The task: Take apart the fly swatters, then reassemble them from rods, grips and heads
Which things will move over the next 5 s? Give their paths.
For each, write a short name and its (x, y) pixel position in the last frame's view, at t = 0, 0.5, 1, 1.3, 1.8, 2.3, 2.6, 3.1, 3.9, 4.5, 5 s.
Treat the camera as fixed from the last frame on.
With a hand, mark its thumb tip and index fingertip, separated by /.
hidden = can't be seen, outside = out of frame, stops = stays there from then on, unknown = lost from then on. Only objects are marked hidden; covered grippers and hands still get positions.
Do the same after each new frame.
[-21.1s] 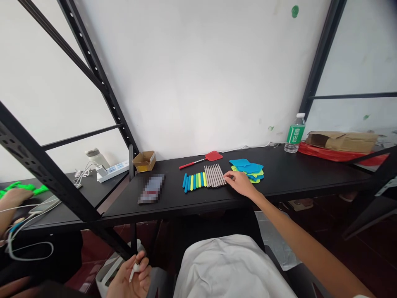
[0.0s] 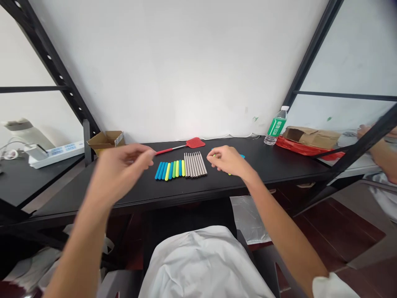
blue swatter grip: (158, 171) (159, 169) (165, 157) (188, 164) (194, 166) (198, 163) (194, 165) (173, 165) (171, 166) (173, 169) (178, 174)
metal telescopic rod: (203, 162) (205, 163) (214, 150) (221, 150) (220, 150) (219, 150) (216, 155) (203, 159) (201, 161) (199, 164) (200, 168)
left hand: (149, 154)/(150, 155) (157, 174)/(154, 178) (160, 164)/(158, 167) (183, 170)/(183, 169) (186, 171)/(187, 170) (190, 170)/(191, 169) (189, 169)/(192, 166) (178, 165)/(180, 165) (179, 167)/(177, 169) (181, 169)/(180, 173) (185, 170)/(183, 181)
right hand: (212, 159)/(209, 164) (207, 163)/(207, 165) (213, 148)/(214, 150) (222, 149)/(222, 150) (221, 149)/(222, 151) (214, 151)/(214, 154) (209, 158)/(208, 160) (221, 153)/(218, 152) (215, 160)/(213, 161) (212, 162)/(211, 168) (208, 162)/(214, 173)

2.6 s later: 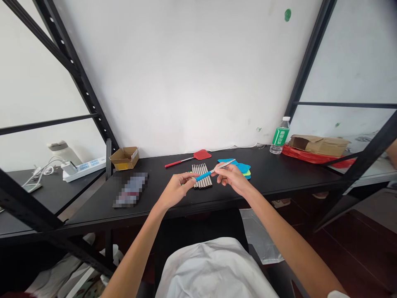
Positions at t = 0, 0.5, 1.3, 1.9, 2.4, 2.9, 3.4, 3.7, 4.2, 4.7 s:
blue swatter grip: (202, 176) (184, 177) (181, 177) (183, 180) (188, 185) stops
metal telescopic rod: (222, 166) (210, 170) (208, 172) (207, 175) (208, 179) stops
blue swatter head: (242, 167) (242, 167) (242, 167) (242, 167) (242, 167) (242, 167) (234, 166) (232, 168) (230, 167) (234, 158)
left hand: (198, 180)/(200, 177) (188, 176)/(189, 176) (189, 178)/(187, 180) (191, 180)/(189, 183) (194, 181)/(192, 192) stops
right hand: (216, 170)/(215, 171) (225, 165)/(223, 164) (221, 171)/(219, 172) (218, 173)/(218, 178) (215, 173)/(221, 183) (216, 170)/(218, 180) (231, 170)/(230, 164) (232, 171)/(232, 170) (231, 171)/(231, 167) (242, 157)/(242, 159)

